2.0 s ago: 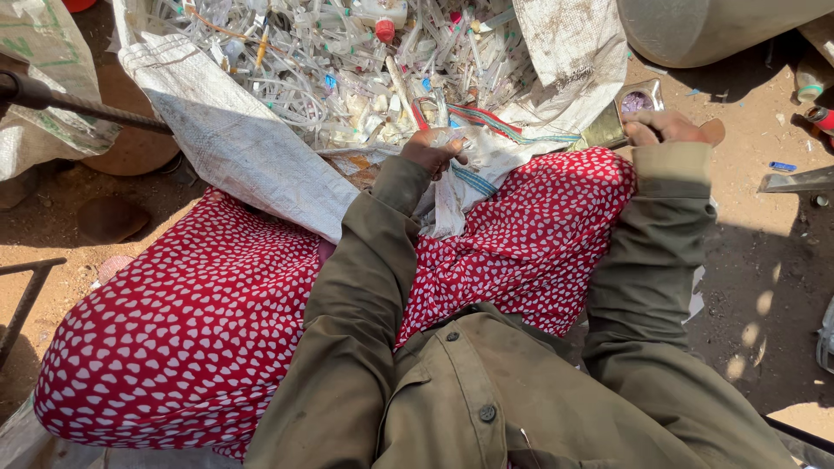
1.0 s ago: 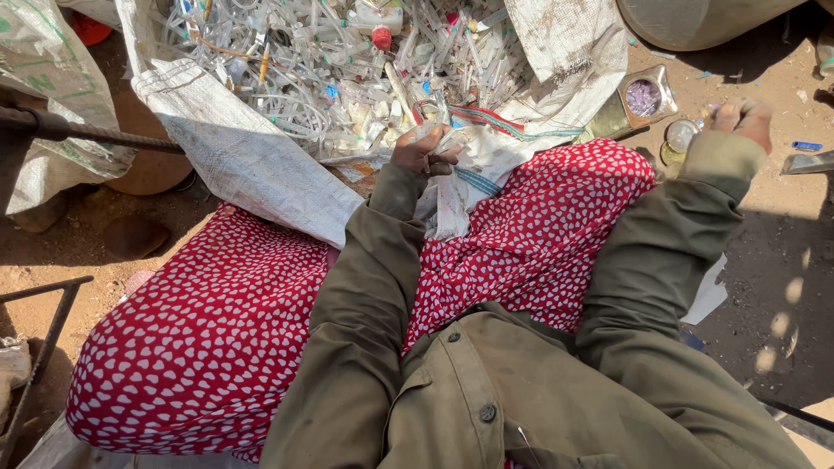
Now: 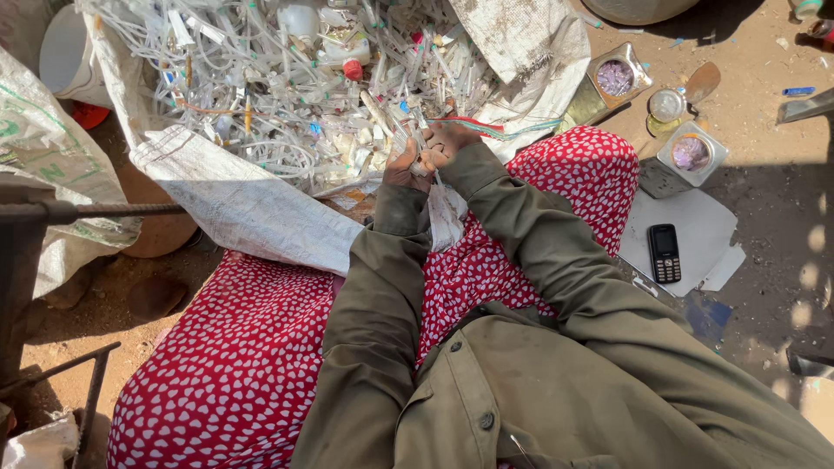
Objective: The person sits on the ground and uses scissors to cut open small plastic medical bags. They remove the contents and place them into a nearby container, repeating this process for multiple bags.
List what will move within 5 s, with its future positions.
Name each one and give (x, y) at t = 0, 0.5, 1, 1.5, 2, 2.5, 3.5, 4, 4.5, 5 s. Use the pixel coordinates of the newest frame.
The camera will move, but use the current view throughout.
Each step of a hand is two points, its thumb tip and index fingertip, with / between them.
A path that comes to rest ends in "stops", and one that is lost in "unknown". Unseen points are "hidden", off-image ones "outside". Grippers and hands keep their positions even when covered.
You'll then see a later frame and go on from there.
bunch of clear plastic syringe barrels: (414, 143) (418, 134) (388, 147) (383, 138) (373, 139) (353, 146) (360, 148) (359, 153) (358, 145) (383, 140)
left hand: (406, 139)/(417, 123) (406, 131)/(416, 126) (370, 128)/(383, 125) (364, 127)/(371, 119) (354, 117)/(367, 109) (324, 135)/(354, 122) (332, 136)/(353, 131) (328, 141)/(352, 135) (335, 120)/(353, 131) (387, 126)/(395, 137)
right hand: (422, 153)/(424, 133) (439, 153)/(437, 136) (485, 154)/(488, 154) (489, 158)/(490, 160) (713, 128)/(721, 131) (439, 175)/(450, 164) (427, 135)/(437, 129) (378, 140)/(378, 138) (376, 105)/(380, 96) (401, 145)/(406, 149)

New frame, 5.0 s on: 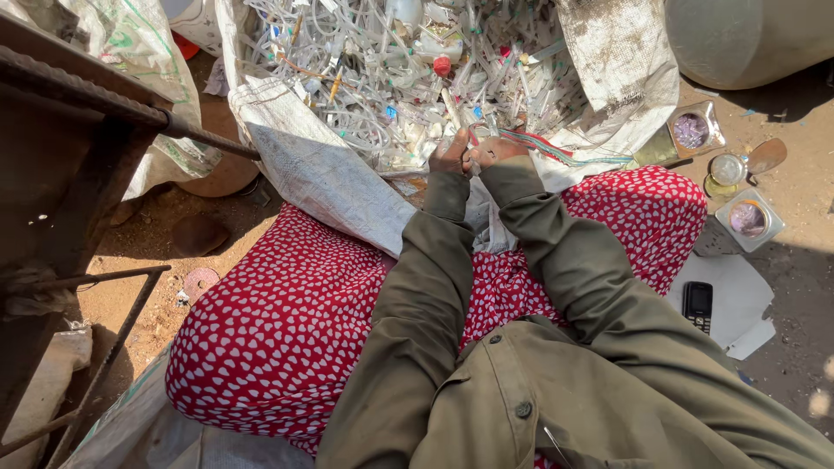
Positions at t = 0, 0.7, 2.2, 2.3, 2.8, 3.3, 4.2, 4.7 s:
bunch of clear plastic syringe barrels: (455, 143) (462, 152) (433, 143) (442, 150) (479, 160) (543, 41) hidden hidden
small syringe with dark stopper: hidden hidden hidden hidden hidden hidden (481, 164) (443, 137)
left hand: (462, 131)/(466, 143) (446, 126)/(460, 127) (411, 121)/(429, 126) (422, 122)/(441, 129) (452, 135)/(483, 136) (520, 9)/(542, 10) (474, 141)/(498, 142) (427, 127)/(438, 129)
right hand: (474, 151)/(476, 156) outside (477, 81)/(484, 86) (493, 89)/(493, 96) (522, 144)/(516, 152) (522, 169)/(530, 165) (485, 167)/(492, 162) (695, 231)/(689, 238)

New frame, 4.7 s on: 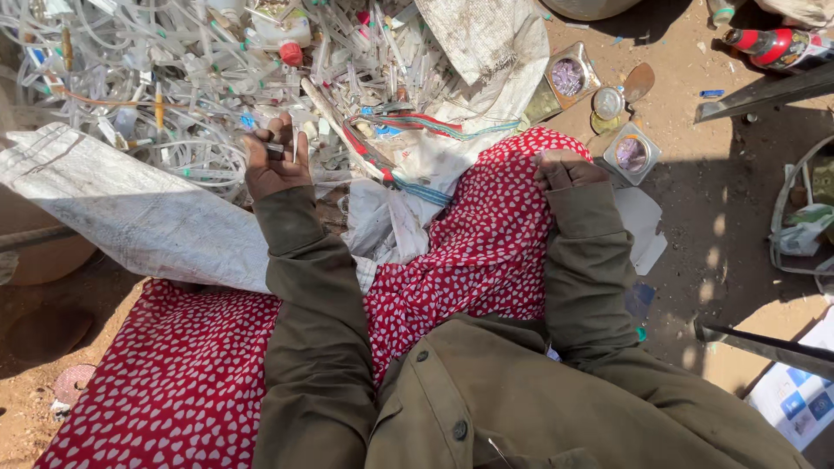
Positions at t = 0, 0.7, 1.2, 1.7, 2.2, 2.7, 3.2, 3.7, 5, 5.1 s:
small syringe with dark stopper: (271, 149) (249, 157) (259, 159) hidden hidden hidden hidden hidden hidden hidden
clear syringe with green tip: hidden hidden hidden (272, 85) (360, 134) (326, 136) (322, 142) hidden hidden hidden
left hand: (246, 144)/(262, 141) (217, 144)/(242, 144) (226, 144)/(249, 142) (289, 113)/(307, 104) (349, 153)/(359, 154) (339, 143)/(348, 146) (330, 143)/(348, 149) (333, 135)/(356, 153) (234, 125)/(268, 132) (243, 120)/(268, 131)
right hand: (546, 164)/(543, 170) (475, 60)/(482, 57) (309, 90)/(314, 82) (297, 125)/(292, 103) (368, 93)/(364, 88) (343, 118)/(340, 121) (377, 101)/(369, 96) (572, 113)/(578, 114) (327, 86)/(336, 86) (325, 94)/(334, 86)

